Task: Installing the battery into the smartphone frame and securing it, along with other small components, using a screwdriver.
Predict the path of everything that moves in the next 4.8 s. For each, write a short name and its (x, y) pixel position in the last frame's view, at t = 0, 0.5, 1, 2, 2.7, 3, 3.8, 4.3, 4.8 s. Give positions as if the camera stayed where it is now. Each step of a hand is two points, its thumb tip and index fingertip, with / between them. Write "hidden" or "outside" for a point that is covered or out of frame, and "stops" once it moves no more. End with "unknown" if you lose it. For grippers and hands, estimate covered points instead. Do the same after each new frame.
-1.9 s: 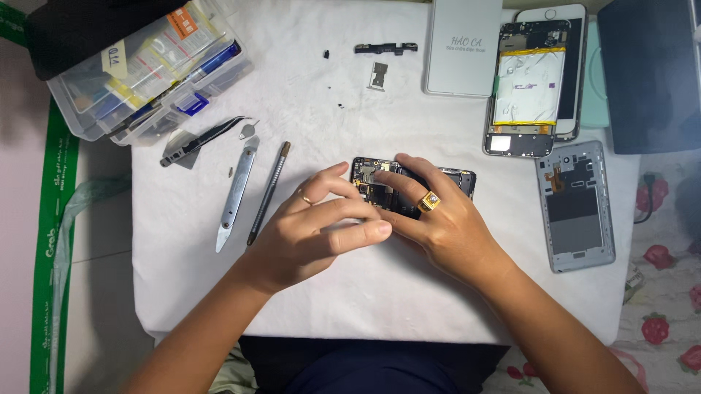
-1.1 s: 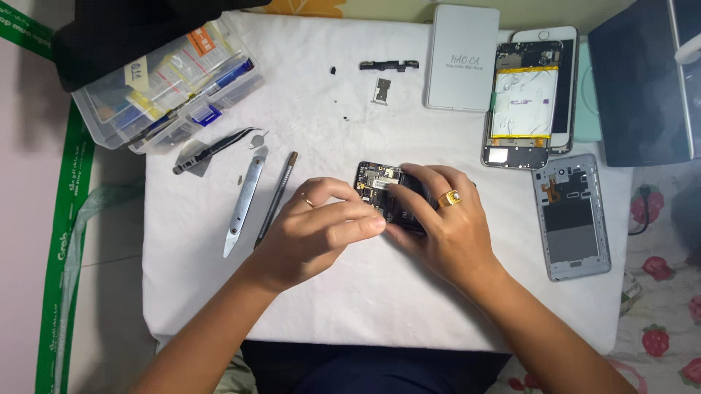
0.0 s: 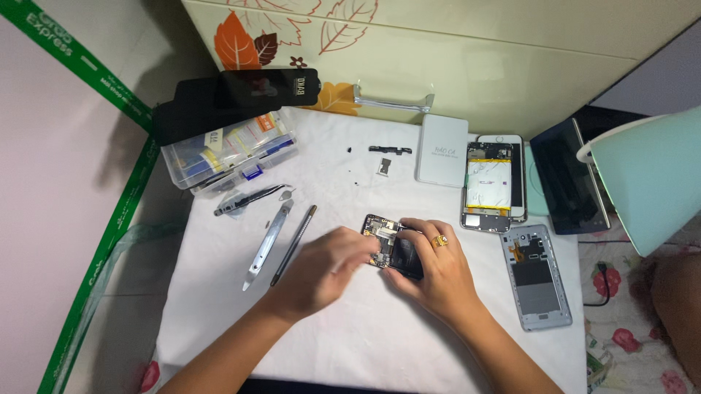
small black square component: (349, 149) (349, 149) (365, 180) (407, 264) (307, 213) hidden hidden (242, 222) (242, 222)
left hand: (367, 254)/(374, 237) (296, 224)/(299, 199) (347, 154)/(343, 149) (405, 255)/(400, 271) (305, 216)/(306, 205) (256, 205)/(249, 209) (313, 187)/(314, 189) (351, 182)/(348, 182) (336, 176)/(338, 172)
right hand: (388, 267)/(399, 237) (393, 268)/(397, 239) (394, 272)/(398, 243) (408, 261)/(408, 263) (389, 270)/(403, 224) (387, 274)/(399, 228) (388, 273)/(398, 231) stops

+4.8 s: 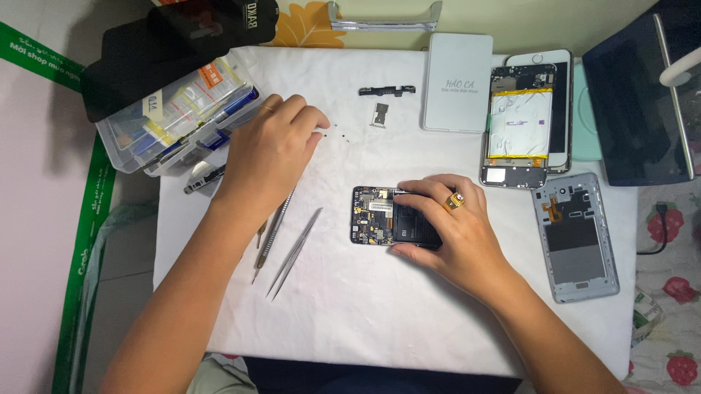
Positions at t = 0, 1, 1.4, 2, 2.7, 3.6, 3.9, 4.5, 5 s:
black opened smartphone frame: (405, 217) (408, 220) (410, 220) (406, 220) (411, 219) (414, 219) (414, 219) (413, 220) (417, 239)
black plastic bracket strip: (387, 90) (387, 90) (387, 90) (389, 133) (400, 253) (360, 219) (359, 219) (360, 218) (366, 230)
left hand: (316, 133)/(317, 129) (365, 101)/(364, 87) (366, 106)/(366, 91) (377, 151)/(379, 120) (393, 282)/(400, 213) (361, 252)/(355, 190) (361, 253)/(355, 192) (361, 244)/(359, 189) (362, 249)/(367, 226)
right hand: (394, 245)/(397, 200) (396, 245)/(396, 199) (402, 247)/(401, 199) (414, 223)/(416, 198) (406, 249)/(411, 258) (387, 245)/(381, 210) (392, 246)/(357, 223) (391, 236)/(361, 222) (381, 262)/(400, 200)

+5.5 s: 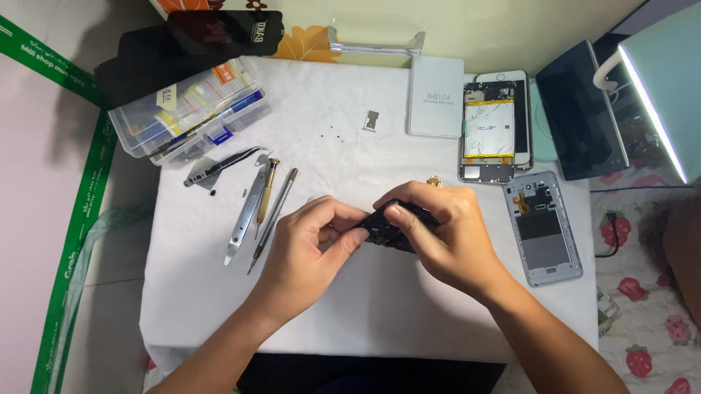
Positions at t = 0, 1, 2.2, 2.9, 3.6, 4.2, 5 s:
black opened smartphone frame: (405, 228) (413, 241) (407, 227) (410, 228) (412, 220) stops
gold precision screwdriver: (265, 195) (265, 195) (269, 191) (302, 100) (304, 99) (345, 152) (352, 155)
left hand: (363, 228)/(366, 215) (353, 228)/(368, 221) (274, 201)/(258, 202) (313, 113)/(289, 57) (309, 107)/(291, 63) (358, 162)/(330, 116) (365, 164)/(340, 119)
right hand: (385, 208)/(378, 209) (384, 187)/(378, 202) (366, 209)/(366, 192) (355, 238)/(360, 200) (358, 236)/(363, 191) (376, 191)/(383, 175) (378, 187)/(384, 184)

